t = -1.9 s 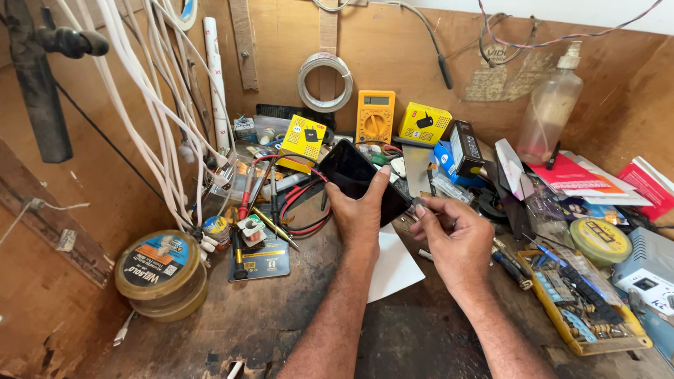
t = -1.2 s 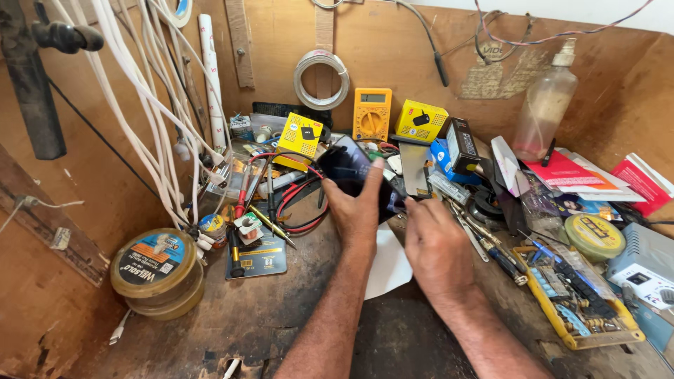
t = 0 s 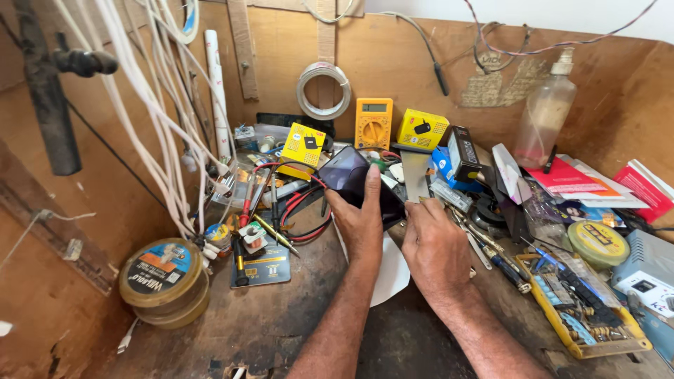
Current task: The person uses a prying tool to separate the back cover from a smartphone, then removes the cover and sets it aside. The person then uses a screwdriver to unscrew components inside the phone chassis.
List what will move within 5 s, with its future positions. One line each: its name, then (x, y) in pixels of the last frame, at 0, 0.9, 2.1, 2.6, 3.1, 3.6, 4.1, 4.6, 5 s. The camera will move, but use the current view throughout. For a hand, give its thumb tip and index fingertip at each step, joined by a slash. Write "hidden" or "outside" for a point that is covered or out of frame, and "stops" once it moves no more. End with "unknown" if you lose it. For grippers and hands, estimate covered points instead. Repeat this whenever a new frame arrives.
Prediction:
thin metal prying tool: hidden (422, 221) (420, 214) (416, 212) (411, 210) (412, 210) (412, 210) (411, 227) (410, 221)
left hand: (374, 171)/(347, 178) (383, 172)/(355, 178) (381, 170)/(346, 168) (377, 169)/(342, 170) (346, 165)/(340, 170) (355, 163)/(335, 171) (359, 162)/(340, 170) (370, 167)/(339, 165) (358, 159)/(332, 171)
right hand: (410, 216)/(407, 205) (411, 220)/(413, 212) (405, 208)/(408, 198) (398, 214)/(400, 205) (398, 205)/(400, 199) (391, 210)/(393, 203) (398, 207)/(400, 199) (396, 216)/(398, 207) (392, 219)/(390, 205)

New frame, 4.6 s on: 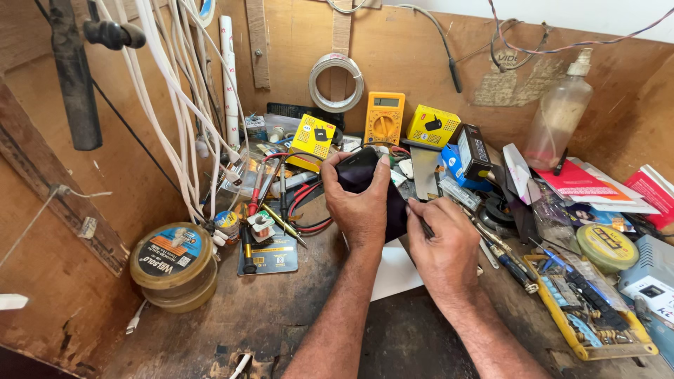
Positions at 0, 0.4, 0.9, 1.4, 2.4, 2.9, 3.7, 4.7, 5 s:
thin metal prying tool: (423, 223) (423, 217) (422, 210) (427, 209) hidden hidden (413, 217) (410, 239) (411, 240)
left hand: (385, 161)/(353, 158) (373, 153)/(346, 164) (374, 154)/(346, 164) (376, 155)/(350, 160) (378, 154)/(349, 163) (376, 154)/(349, 166) (328, 156)/(329, 162) (326, 159)/(322, 171) (328, 159)/(328, 173)

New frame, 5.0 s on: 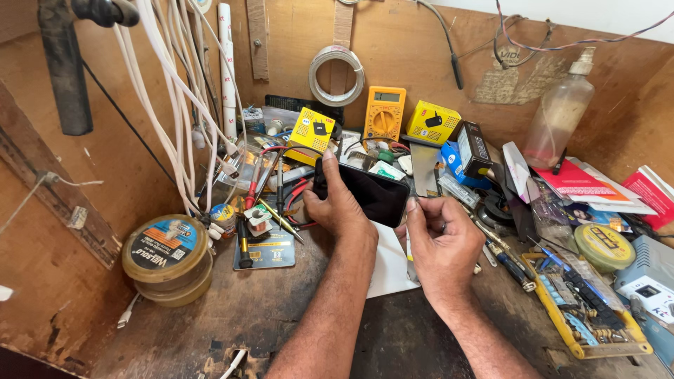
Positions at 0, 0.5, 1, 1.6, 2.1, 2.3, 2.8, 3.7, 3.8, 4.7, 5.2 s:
black smartphone: (362, 193) (367, 193) (360, 191) (376, 184) (359, 177) (362, 176) (370, 189) (366, 188) (365, 188) (362, 188) (355, 190)
thin metal prying tool: (410, 238) (413, 238) (415, 231) (428, 210) (428, 229) (425, 228) (398, 211) (388, 210) (387, 210) (372, 196) (361, 190)
left hand: (327, 155)/(326, 169) (333, 155)/(322, 173) (324, 155)/(321, 170) (370, 153)/(363, 156) (333, 153)/(342, 149) (341, 148)/(330, 148) (359, 149)/(372, 154) (354, 144)/(364, 161) (353, 145)/(364, 165) (351, 148)/(362, 170) (349, 146)/(360, 169)
right hand: (410, 206)/(412, 210) (417, 200)/(418, 209) (411, 200)/(411, 203) (425, 199)/(430, 197) (427, 200)/(423, 196) (421, 201)/(417, 196) (396, 202)/(396, 194) (383, 206)/(384, 199) (383, 206)/(383, 199) (372, 203)/(373, 203) (360, 200)/(361, 201)

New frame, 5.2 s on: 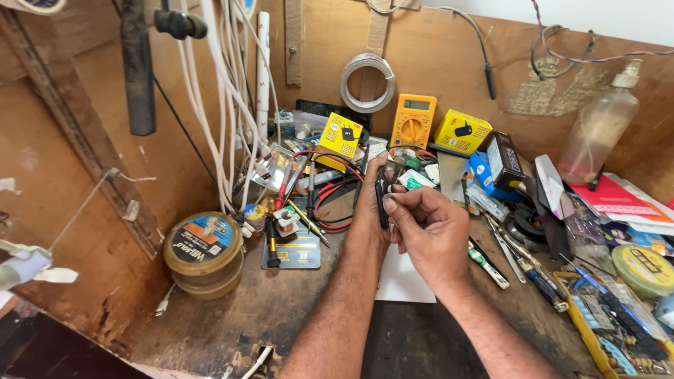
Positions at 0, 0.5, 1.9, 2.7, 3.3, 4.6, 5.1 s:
black smartphone: (382, 196) (389, 194) (421, 199) (427, 200) (424, 202) stops
thin metal prying tool: (392, 197) hidden (464, 260) (456, 251) (452, 254) hidden (460, 235)
left hand: (380, 152)/(388, 176) (380, 155)/(391, 174) (404, 162)/(406, 162) (427, 181)/(415, 169) (436, 221)/(407, 163) (431, 225)/(398, 170) (431, 224)/(396, 171)
right hand: (390, 206)/(390, 207) (400, 213)/(398, 203) (446, 234)/(445, 211) (448, 236)/(467, 191) (442, 235)/(468, 189) (449, 216)/(448, 193) (434, 199)/(432, 187)

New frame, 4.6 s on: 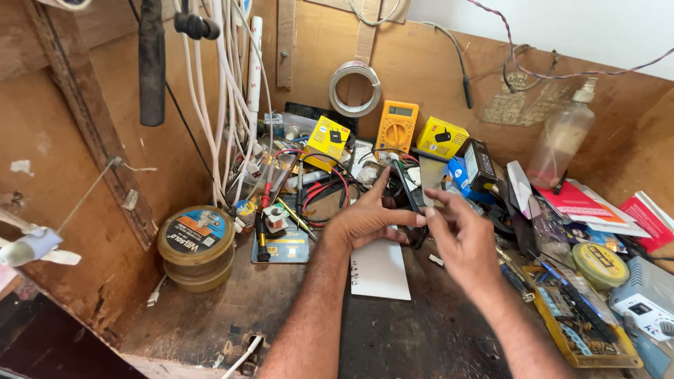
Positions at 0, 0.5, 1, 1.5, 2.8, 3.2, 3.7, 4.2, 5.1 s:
thin metal prying tool: hidden (441, 232) (445, 236) (447, 237) (446, 238) (449, 238) (450, 238) (438, 216) (439, 237)
left hand: (415, 224)/(384, 173) (414, 222)/(383, 174) (418, 220)/(399, 168) (422, 219)/(405, 173) (420, 226)/(397, 171) (420, 222)/(405, 169) (423, 221)/(410, 178) (411, 213)/(390, 166) (412, 214)/(400, 168)
right hand: (431, 214)/(430, 194) (418, 198)/(416, 188) (414, 194)/(415, 189) (412, 192)/(416, 190) (410, 185)/(412, 185) (415, 196)/(416, 187) (412, 187)/(416, 189) (445, 210)/(444, 201) (431, 223)/(443, 190)

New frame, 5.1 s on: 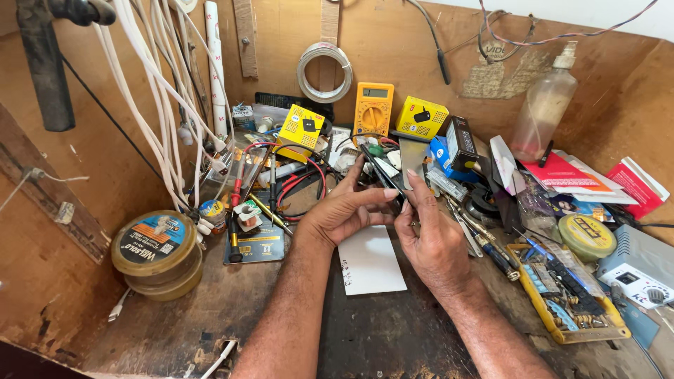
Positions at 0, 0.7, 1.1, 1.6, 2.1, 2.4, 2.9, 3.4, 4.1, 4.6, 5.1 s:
black smartphone: (383, 179) (377, 181) (381, 181) (384, 185) (388, 190) stops
thin metal prying tool: (415, 221) (422, 222) (420, 221) (426, 220) (421, 206) (418, 199) (414, 187) (394, 146) stops
left hand: (387, 198)/(375, 150) (366, 173)/(374, 156) (366, 172)/(378, 166) (386, 193)/(372, 152) (394, 189)/(371, 157) (398, 193)/(369, 154) (407, 205)/(376, 146) stops
right hand: (407, 206)/(415, 172) (404, 207)/(407, 187) (411, 204)/(413, 182) (407, 204)/(411, 184) (408, 210)/(406, 190) (415, 206)/(410, 190) (409, 168)/(409, 172) (390, 145)/(391, 147) (395, 148)/(390, 150) (394, 147)/(390, 148) (392, 149)/(389, 143)

